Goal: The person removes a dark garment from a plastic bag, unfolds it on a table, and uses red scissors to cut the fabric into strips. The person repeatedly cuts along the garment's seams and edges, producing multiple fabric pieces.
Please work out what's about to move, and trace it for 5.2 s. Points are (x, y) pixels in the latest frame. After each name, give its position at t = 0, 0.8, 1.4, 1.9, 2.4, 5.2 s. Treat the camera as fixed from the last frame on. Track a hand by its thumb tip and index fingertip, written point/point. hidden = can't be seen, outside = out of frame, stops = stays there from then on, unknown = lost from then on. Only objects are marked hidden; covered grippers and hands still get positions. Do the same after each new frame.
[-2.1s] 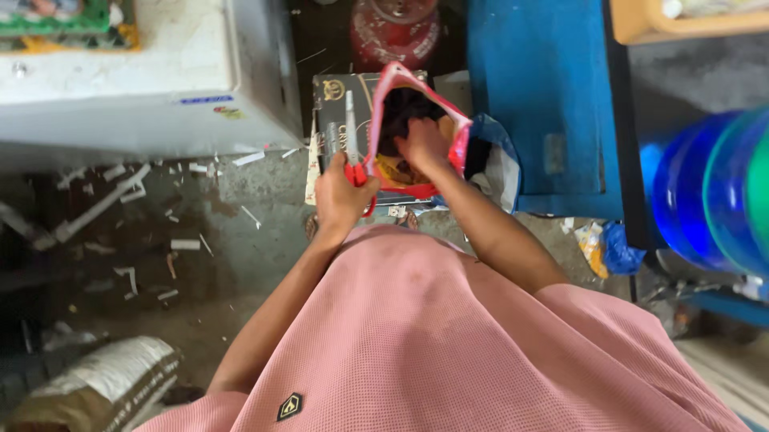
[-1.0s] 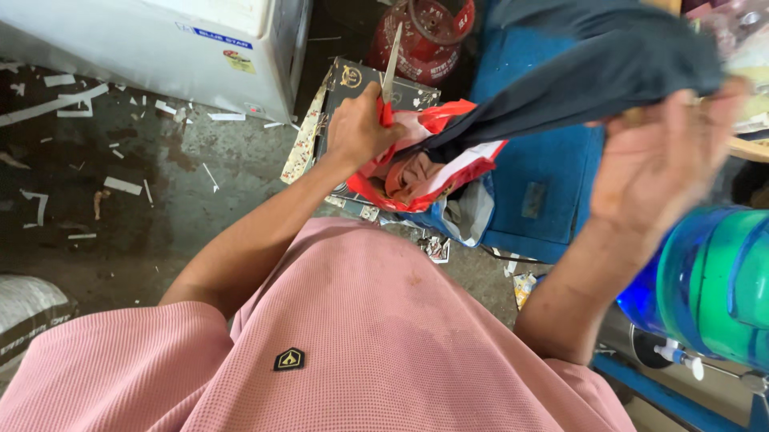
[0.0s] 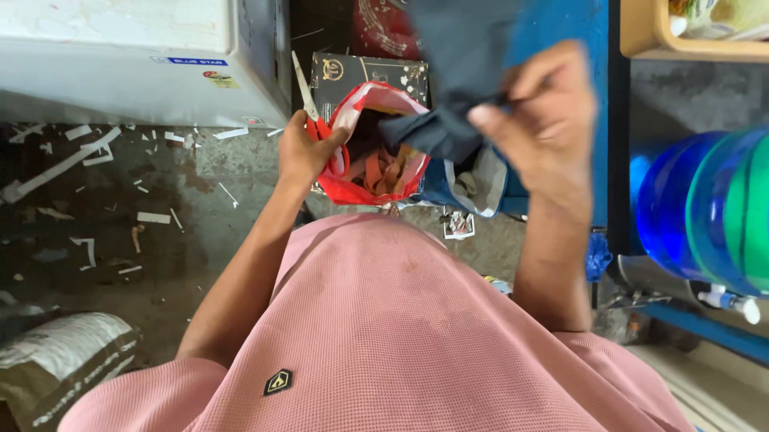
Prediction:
red-handled scissors: (315, 120) (314, 124) (337, 122) (354, 96) (343, 153) (388, 108)
dark grey garment: (463, 72) (444, 77) (340, 54) (360, 34) (378, 50) (482, 68)
red and yellow plastic bag: (373, 146) (380, 146) (391, 154) (367, 170) (392, 170) (412, 150)
left hand: (344, 133)/(320, 127) (346, 139)/(323, 136) (375, 121)/(359, 97) (400, 89)/(381, 64) (376, 181)/(347, 151) (419, 135)/(402, 117)
right hand: (475, 115)/(525, 89) (474, 110)/(482, 76) (443, 119)/(447, 86) (365, 145)/(372, 128) (433, 48)/(424, 59) outside

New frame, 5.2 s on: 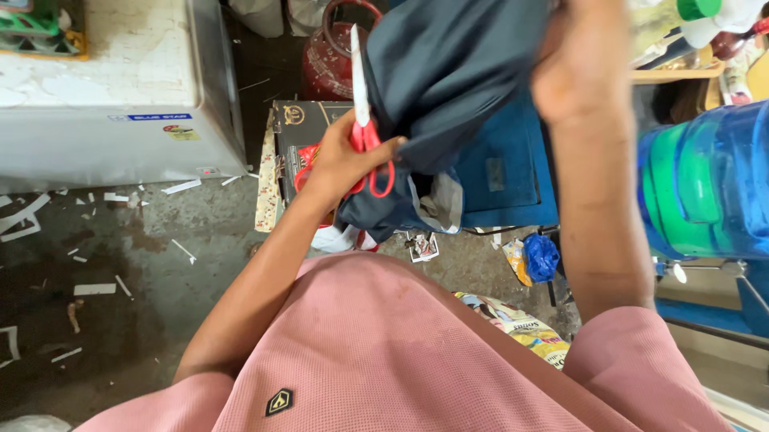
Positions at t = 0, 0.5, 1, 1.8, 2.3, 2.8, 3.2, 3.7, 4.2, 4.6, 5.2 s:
red-handled scissors: (364, 127) hidden hidden (286, 240) (310, 220) (278, 217) (155, 360) (78, 382) outside outside outside
dark grey garment: (445, 84) (278, 191) (265, 206) (321, 202) (337, 207) (326, 204) (199, 263) outside outside (10, 328) outside
red and yellow plastic bag: (310, 170) (310, 170) (310, 170) (310, 170) (310, 170) (364, 138) (365, 151) (362, 162) (354, 180) (325, 190) (325, 190)
left hand: (395, 148)/(376, 135) (270, 159)/(276, 159) (212, 204)/(220, 200) (307, 217)/(264, 213) (318, 184)/(298, 176) (280, 187)/(288, 184) (57, 278)/(55, 244) outside unknown
right hand: outside/(514, 14) (413, 167)/(412, 155) (350, 214)/(351, 209) (342, 235)/(335, 212) (346, 220)/(354, 188) (364, 150)/(368, 133) (334, 208)/(318, 190) (324, 176)/(324, 176) (312, 189)/(307, 171) (147, 339)/(94, 279) (71, 354)/(53, 317)

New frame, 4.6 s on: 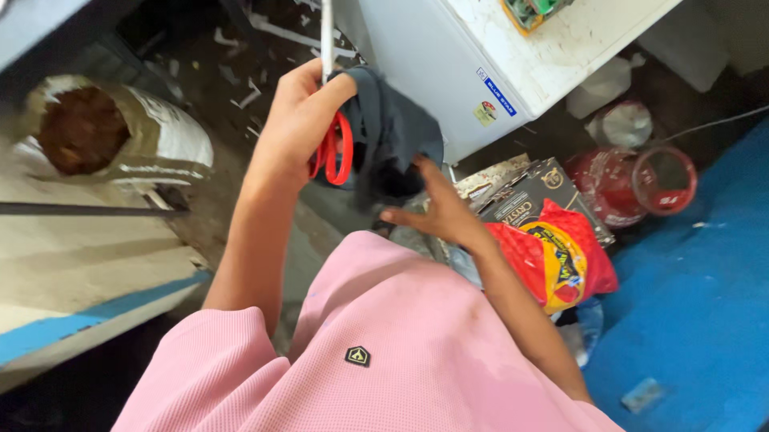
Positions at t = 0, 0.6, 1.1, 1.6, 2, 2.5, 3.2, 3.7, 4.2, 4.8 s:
red-handled scissors: (332, 130) (239, 182) (125, 183) outside outside outside stops
dark grey garment: (387, 142) (318, 186) (294, 168) outside outside outside outside (51, 26) (102, 93) (111, 147)
left hand: (351, 79)/(357, 85) (252, 123)/(262, 147) (130, 144)/(142, 145) outside outside outside outside outside/(10, 22) (15, 73)/(42, 110) outside
right hand: (390, 213)/(411, 156) (391, 185)/(397, 157) (366, 85)/(356, 70) outside outside outside outside outside (80, 112)/(97, 93) (129, 26)/(134, 25)

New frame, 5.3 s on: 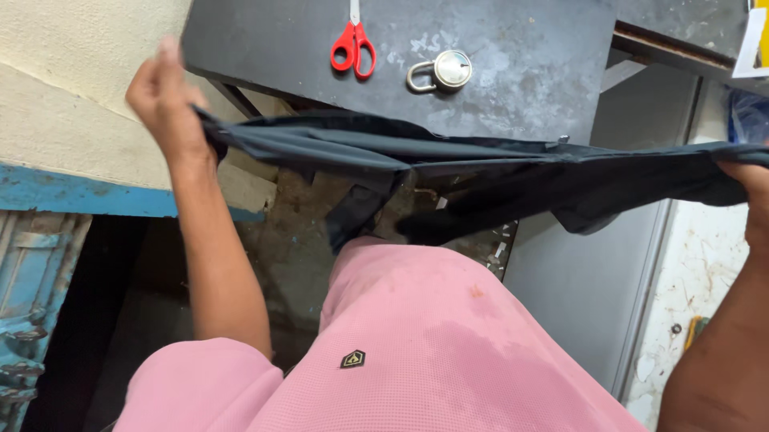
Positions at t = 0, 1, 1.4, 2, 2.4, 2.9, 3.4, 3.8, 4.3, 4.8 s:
dark grey garment: (445, 168) (392, 128) (322, 115) (266, 130) (377, 114) (468, 106) (567, 171) (475, 244) (476, 241) (492, 262)
left hand: (164, 57)/(178, 98) outside outside/(161, 15) (62, 1)/(103, 42) (330, 127)/(296, 97) (388, 183)/(403, 172) (467, 220)/(468, 210) (529, 222)/(515, 222) (524, 229)/(495, 228) (492, 239)/(467, 236)
right hand: (723, 168)/(723, 166) (426, 191)/(424, 171) (369, 182)/(371, 156) (390, 124)/(392, 127) (467, 35)/(470, 51) (628, 18)/(625, 40) (628, 164)/(643, 144) (509, 235)/(523, 226) (493, 246)/(499, 230) (529, 255)/(529, 258)

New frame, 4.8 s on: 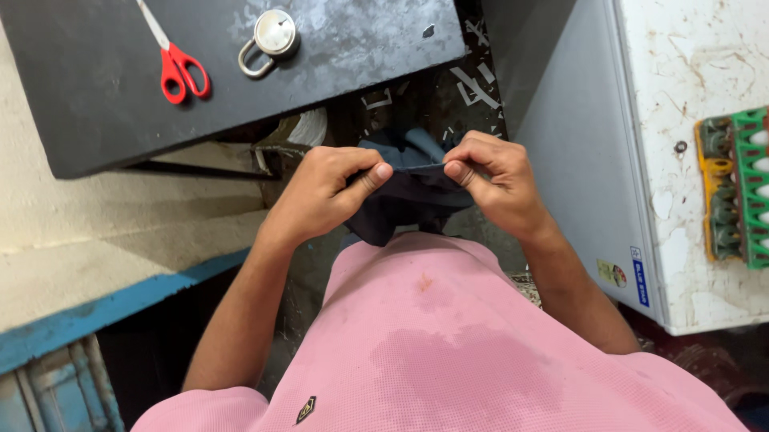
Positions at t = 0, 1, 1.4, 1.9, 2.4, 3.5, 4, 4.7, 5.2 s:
dark grey garment: (408, 192) (328, 129) (227, 143) (220, 180) (182, 226) (304, 181) (408, 143) (366, 184) (356, 197)
left hand: (389, 170)/(370, 180) (105, 129)/(145, 134) (63, 73)/(132, 107) outside/(47, 117) outside/(17, 188) (162, 114)/(181, 167) (374, 182)/(366, 129) (342, 146)/(349, 153) (342, 133)/(342, 142)
right hand: (446, 161)/(449, 164) (580, 48)/(568, 62) (375, 121)/(383, 121) (308, 168)/(278, 158) (295, 239)/(273, 235) (454, 123)/(479, 139) (494, 56)/(511, 89) (424, 158)/(434, 140) (388, 159)/(412, 181)

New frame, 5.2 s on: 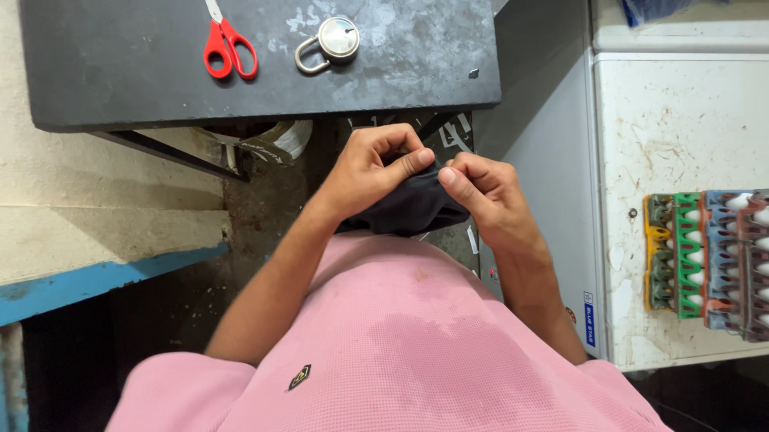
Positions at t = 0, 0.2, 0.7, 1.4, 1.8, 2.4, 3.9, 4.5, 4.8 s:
dark grey garment: (411, 204) (383, 186) (380, 178) (328, 166) (320, 162) (388, 215) (388, 193) (393, 106) (377, 117)
left hand: (411, 143)/(404, 152) (265, 89)/(261, 110) (293, 105)/(308, 119) (280, 87)/(298, 102) (265, 82)/(277, 99) (389, 190)/(389, 191) (315, 144)/(335, 158) (263, 4)/(243, 41) outside/(263, 44)
right hand: (456, 174)/(470, 198) (547, 196)/(544, 220) (490, 166)/(496, 179) (362, 196)/(355, 189) (361, 197)/(359, 192) (431, 174)/(426, 182) (487, 128)/(469, 136) (612, 59)/(568, 73) (470, 152)/(499, 81)

